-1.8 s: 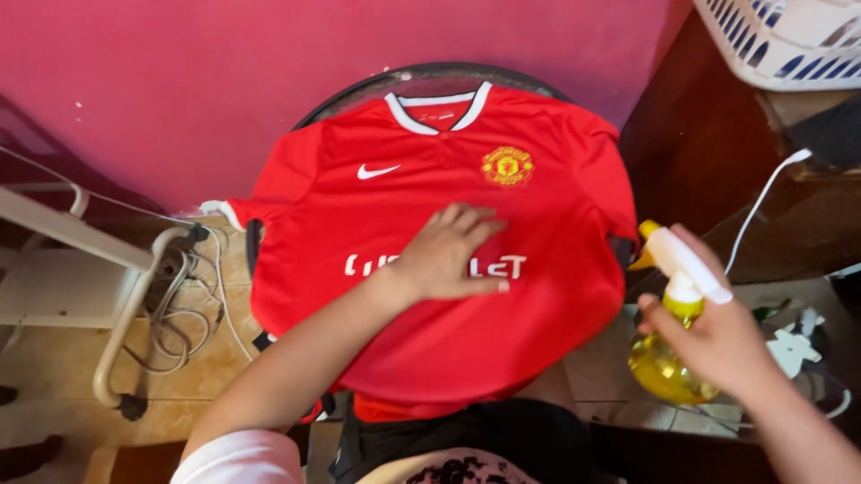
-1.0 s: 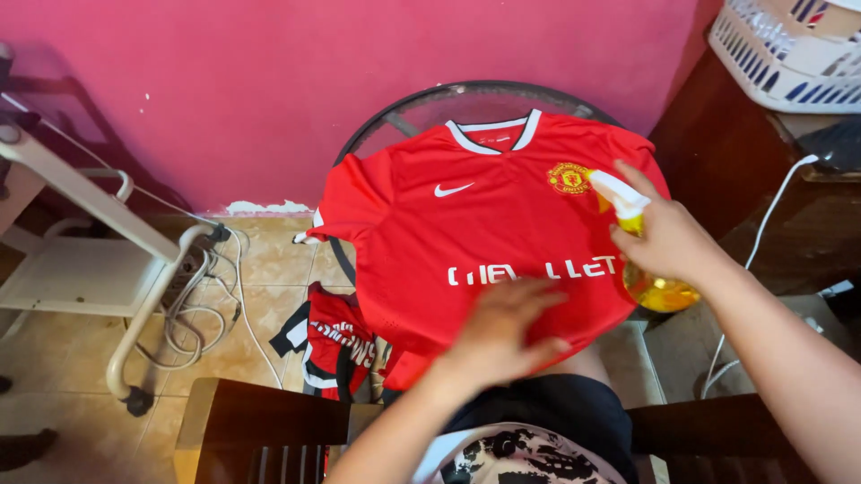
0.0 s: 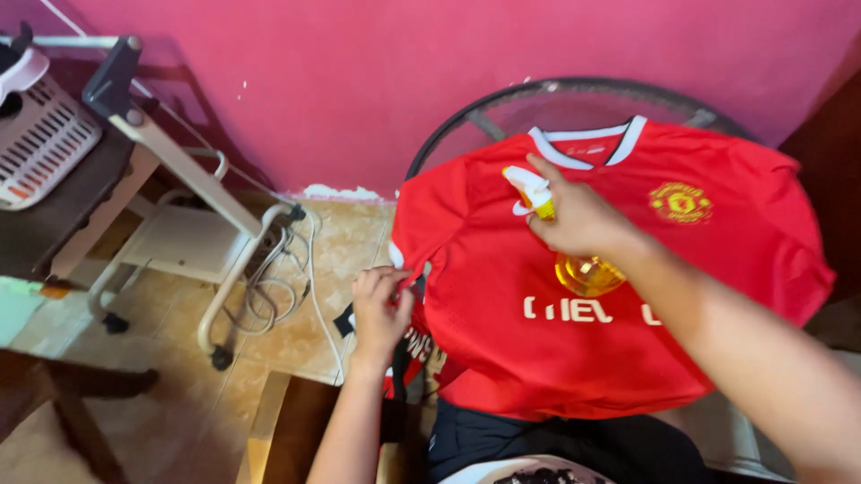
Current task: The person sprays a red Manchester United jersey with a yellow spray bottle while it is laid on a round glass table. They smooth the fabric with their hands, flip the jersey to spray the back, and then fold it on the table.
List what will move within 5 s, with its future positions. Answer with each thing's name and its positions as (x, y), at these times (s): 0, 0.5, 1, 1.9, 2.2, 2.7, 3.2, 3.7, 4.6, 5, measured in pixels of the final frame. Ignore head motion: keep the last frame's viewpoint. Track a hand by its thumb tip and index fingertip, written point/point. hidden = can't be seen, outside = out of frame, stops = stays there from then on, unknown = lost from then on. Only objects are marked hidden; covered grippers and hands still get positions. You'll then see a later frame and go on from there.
red Manchester United jersey: (605, 276) (605, 269) (615, 276) (608, 280) (639, 255) (633, 250) (618, 245) (613, 256) (581, 251) (588, 251)
yellow spray bottle: (572, 242) (504, 256) (552, 264) (833, 347) outside outside (838, 295) (663, 248) (725, 260) (708, 245)
left hand: (404, 287)/(413, 277) (404, 250)/(382, 233) (363, 233)/(355, 212) (666, 235)/(651, 186) (714, 187)/(701, 144) (680, 171)/(667, 157) (493, 190)/(481, 164) (500, 213)/(492, 185) (451, 221)/(434, 181) (540, 209)/(532, 174)
right hand: (532, 228)/(530, 159) (465, 249)/(450, 186) (510, 256)/(490, 198) (776, 328)/(772, 262) (820, 279)/(837, 223) (826, 266)/(850, 205) (791, 269)/(802, 210) (617, 223)/(624, 153) (683, 243)/(658, 173) (672, 231)/(649, 155)

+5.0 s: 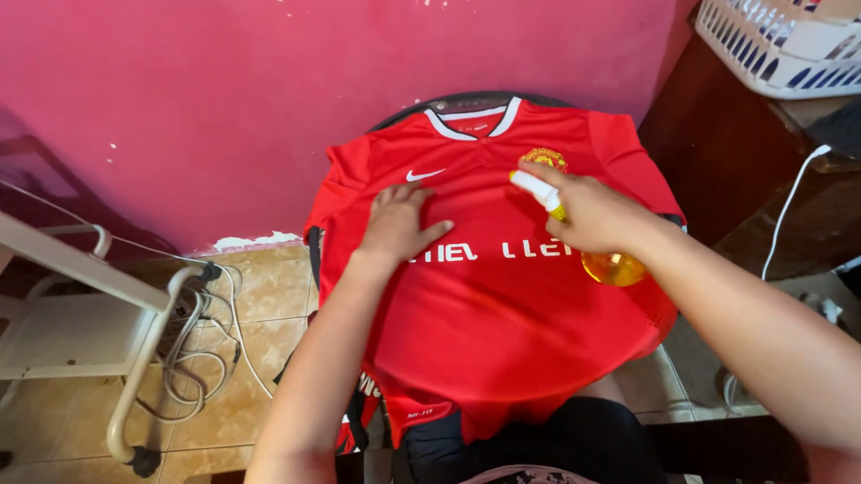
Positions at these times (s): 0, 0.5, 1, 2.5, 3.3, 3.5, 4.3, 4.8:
red Manchester United jersey: (495, 258) (482, 263) (463, 246) (507, 254) (508, 275) stops
yellow spray bottle: (587, 235) (727, 255) (747, 255) (732, 292) (666, 306) (587, 310) (623, 349) (758, 320)
left hand: (444, 226)/(430, 194) (517, 186)/(498, 154) (490, 170)/(482, 139) (688, 392)/(690, 319) (444, 420)/(416, 376) (447, 416)/(417, 373) (441, 406)/(415, 371) (448, 371)/(438, 354)
right hand: (555, 229)/(521, 163) (677, 227)/(669, 181) (696, 228)/(698, 174) (689, 261)/(680, 213) (603, 269)/(598, 230) (521, 284)/(517, 230) (555, 345)/(525, 282) (697, 290)/(695, 236)

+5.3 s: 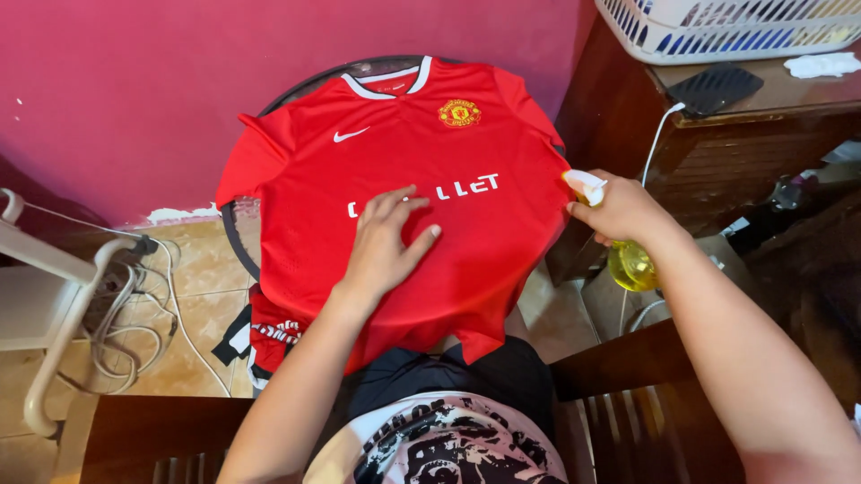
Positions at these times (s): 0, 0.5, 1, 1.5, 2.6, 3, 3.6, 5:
red Manchester United jersey: (406, 208) (409, 204) (411, 201) (410, 196) (404, 210) (404, 210) (388, 210) (401, 216)
yellow spray bottle: (619, 235) (613, 232) (593, 227) (599, 225) (549, 232) (405, 219) (334, 237) (385, 283)
left hand: (434, 232)/(427, 203) (428, 197)/(414, 174) (401, 142)/(383, 121) (381, 131)/(372, 117) (377, 253)/(368, 213) (302, 278)/(298, 248) (290, 285)/(296, 259) (282, 289)/(296, 271)
right hand: (571, 207)/(581, 181) (566, 203)/(576, 168) (561, 201)/(580, 154) (570, 205)/(570, 171) (499, 209)/(491, 179) (356, 200)/(345, 168) (281, 225)/(276, 201) (348, 268)/(329, 221)

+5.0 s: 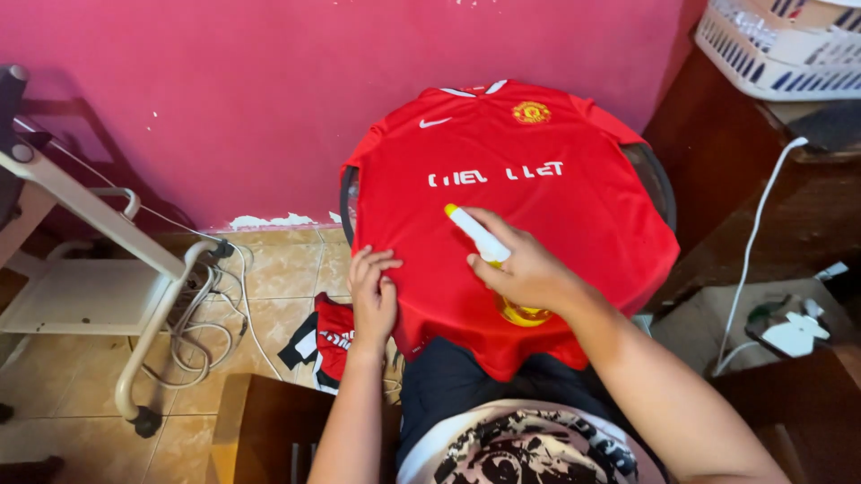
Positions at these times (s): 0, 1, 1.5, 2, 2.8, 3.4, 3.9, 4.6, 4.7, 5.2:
yellow spray bottle: (509, 276) (692, 320) (716, 371) (706, 375) (698, 365) (631, 363) (550, 403) (761, 410) (752, 411) (722, 418)
left hand: (385, 280)/(400, 264) (383, 315)/(385, 310) (382, 345)/(368, 334) (494, 331)/(481, 298) (370, 315)/(352, 302) (378, 344)/(374, 343) (358, 353)/(349, 333) (458, 425)/(444, 411) (519, 430)/(514, 425) (524, 354)/(523, 361)
right hand: (472, 258)/(458, 212) (669, 280)/(675, 238) (701, 328)/(704, 297) (693, 335)/(704, 304) (695, 327)/(710, 296) (601, 330)/(595, 284) (499, 386)/(479, 334) (726, 360)/(724, 343) (709, 365)/(700, 337) (690, 381)/(689, 334)

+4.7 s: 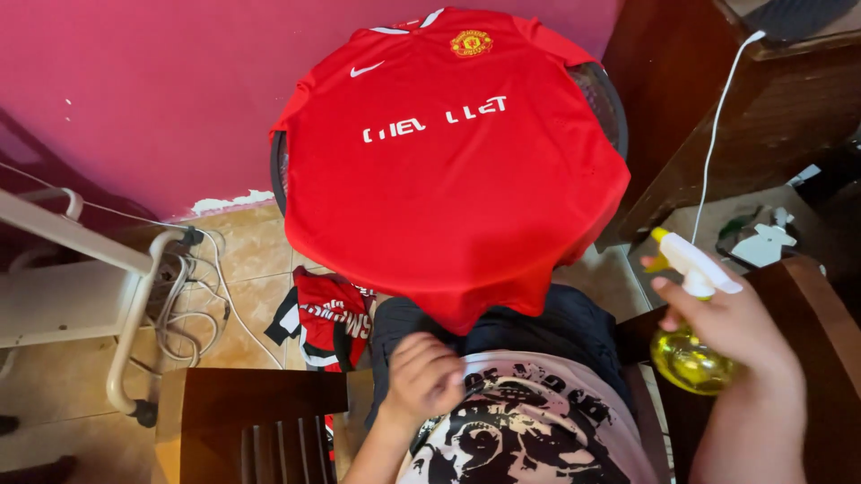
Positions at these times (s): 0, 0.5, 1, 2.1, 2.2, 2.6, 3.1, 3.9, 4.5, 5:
red Manchester United jersey: (451, 164) (448, 167) (454, 165) (449, 172) (451, 185) (449, 209) (452, 227) (446, 276) (176, 303) (326, 137)
yellow spray bottle: (697, 323) (671, 333) (686, 337) (640, 312) (644, 308) (624, 283) (636, 284) (663, 383) (456, 311) (519, 200)
left hand: (462, 373)/(461, 368) (487, 297)/(487, 303) (601, 318)/(594, 271) (424, 257)/(412, 262) (432, 289)/(420, 291) (418, 354)/(424, 356) (540, 293)/(538, 289) (528, 215)/(507, 202) unknown
right hand: (654, 283)/(648, 256) (639, 301)/(639, 254) (646, 305)/(645, 262) (620, 279)/(646, 242) (628, 271)/(660, 240) (607, 246)/(664, 221) (632, 249)/(666, 218) (638, 416)/(607, 327) (412, 331)/(337, 277) unknown

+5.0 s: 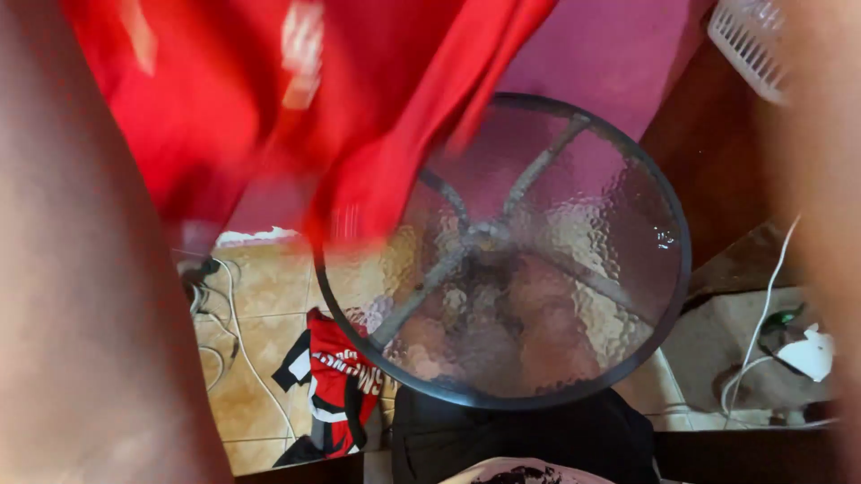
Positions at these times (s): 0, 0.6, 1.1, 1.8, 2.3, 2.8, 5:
red Manchester United jersey: (386, 276) (479, 137) (523, 237) (513, 256) (515, 250) (536, 260) (495, 198)
yellow spray bottle: (606, 360) (666, 237) (623, 472) (832, 429) outside (852, 363) hidden

